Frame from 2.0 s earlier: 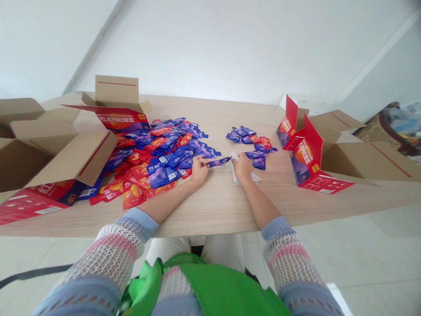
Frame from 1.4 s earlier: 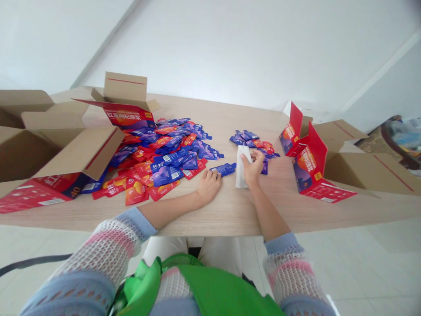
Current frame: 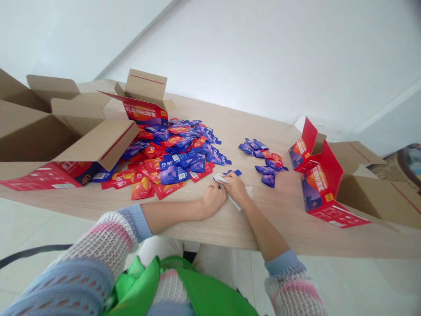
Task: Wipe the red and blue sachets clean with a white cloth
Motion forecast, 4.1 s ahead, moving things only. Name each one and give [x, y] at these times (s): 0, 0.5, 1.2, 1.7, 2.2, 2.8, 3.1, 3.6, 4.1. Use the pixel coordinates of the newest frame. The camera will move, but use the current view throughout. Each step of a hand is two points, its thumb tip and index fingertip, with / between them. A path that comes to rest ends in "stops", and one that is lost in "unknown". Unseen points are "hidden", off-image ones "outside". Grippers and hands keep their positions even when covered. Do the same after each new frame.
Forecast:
white cloth: [232, 193] [242, 181] [231, 193] [247, 181] [234, 189] [238, 182] [247, 183] [236, 188] [238, 196]
blue sachet: [232, 176] [225, 177] [231, 175] [228, 177] [224, 182] [226, 180] [230, 180] [225, 181] [228, 177]
right hand: [222, 181]/[220, 178] [239, 172]/[243, 170] [222, 181]/[223, 177] [245, 172]/[247, 169] [227, 177]/[226, 174] [234, 171]/[238, 174] [246, 172]/[249, 172] [230, 173]/[232, 175] [225, 187]/[228, 187]

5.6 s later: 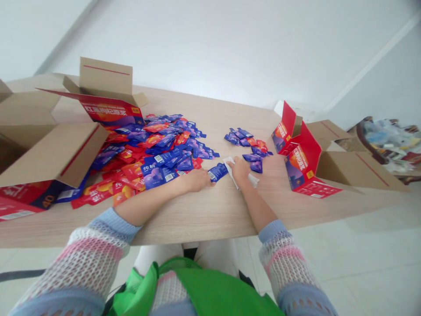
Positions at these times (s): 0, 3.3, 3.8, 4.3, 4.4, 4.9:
white cloth: [232, 172] [229, 180] [237, 172] [220, 186] [220, 180] [235, 172]
right hand: [229, 162]/[233, 164] [221, 167]/[225, 166] [235, 159]/[240, 158] [209, 175]/[212, 169] [213, 169]/[217, 166] [233, 161]/[237, 160]

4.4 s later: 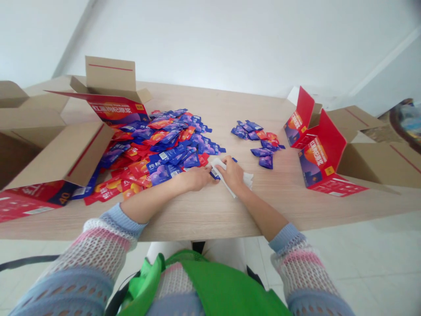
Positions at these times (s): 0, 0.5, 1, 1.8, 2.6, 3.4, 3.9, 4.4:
white cloth: [226, 176] [242, 168] [226, 184] [235, 168] [235, 173] [244, 174] [244, 175] [262, 164]
blue sachet: [220, 169] [223, 168] [225, 163] [223, 169] [224, 172] [153, 141] hidden hidden
left hand: [205, 181]/[216, 184] [212, 183]/[218, 181] [204, 181]/[213, 185] [214, 178]/[212, 173] [214, 177]/[215, 174] [171, 143]/[168, 133] [150, 134]/[143, 134] [174, 147]/[166, 148]
right hand: [218, 166]/[222, 162] [240, 157]/[244, 155] [211, 175]/[212, 171] [232, 157]/[235, 159] [227, 161]/[233, 164] [238, 160]/[242, 160] [238, 161]/[242, 161] [266, 150]/[269, 147]

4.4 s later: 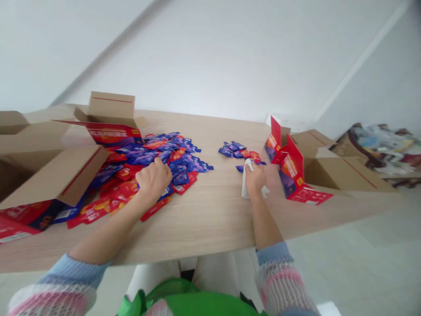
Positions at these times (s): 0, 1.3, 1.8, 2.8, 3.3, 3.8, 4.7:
white cloth: [247, 179] [236, 188] [240, 185] [242, 184] [230, 185] [214, 199] [230, 186]
blue sachet: hidden [228, 166] [229, 177] [222, 194] [216, 188] [229, 190] [215, 190]
left hand: [166, 166]/[159, 167] [229, 168]/[226, 159] [232, 185]/[226, 178] [220, 217]/[232, 211] [207, 198]/[210, 187] [213, 207]/[212, 207] [209, 204]/[211, 201]
right hand: [248, 166]/[251, 164] [232, 175]/[235, 172] [239, 171]/[242, 169] [242, 170]/[245, 168] [230, 169]/[236, 162] [206, 187]/[212, 181] [226, 172]/[227, 172]

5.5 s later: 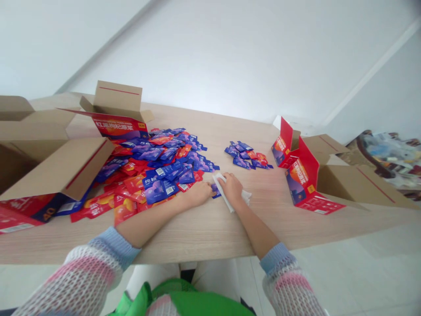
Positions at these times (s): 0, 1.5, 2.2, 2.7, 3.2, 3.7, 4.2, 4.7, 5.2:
white cloth: [224, 192] [236, 187] [225, 193] [231, 186] [245, 188] [224, 192] [246, 186] [219, 192] [231, 183]
blue sachet: [216, 190] [222, 185] [216, 190] [221, 186] [223, 184] [217, 188] [223, 184] [224, 181] [220, 185]
right hand: [220, 179]/[223, 178] [233, 174]/[236, 176] [219, 180]/[220, 180] [229, 174]/[232, 175] [248, 174]/[253, 172] [219, 179]/[220, 178] [246, 174]/[248, 172] [218, 180]/[216, 173] [229, 174]/[230, 171]

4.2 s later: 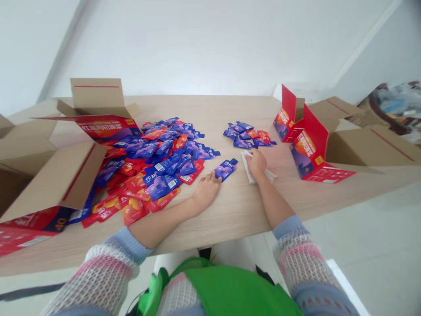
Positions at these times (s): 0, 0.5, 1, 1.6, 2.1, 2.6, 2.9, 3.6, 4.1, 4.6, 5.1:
white cloth: [249, 168] [222, 178] [233, 168] [233, 169] [234, 172] [241, 164] [219, 170] [242, 166] [231, 165] [234, 169] [243, 163]
blue sachet: [225, 169] [225, 167] [221, 171] [221, 172] [221, 171] [223, 170] [218, 176] [224, 170] [221, 173] [218, 175] [225, 170]
right hand: [248, 155]/[250, 153] [218, 167]/[215, 160] [230, 159]/[231, 156] [233, 158]/[232, 153] [231, 161]/[230, 157] [240, 152]/[242, 146] [219, 169]/[215, 166] [238, 156]/[237, 152] [237, 161]/[233, 151] [221, 168]/[215, 164] [244, 157]/[238, 152]

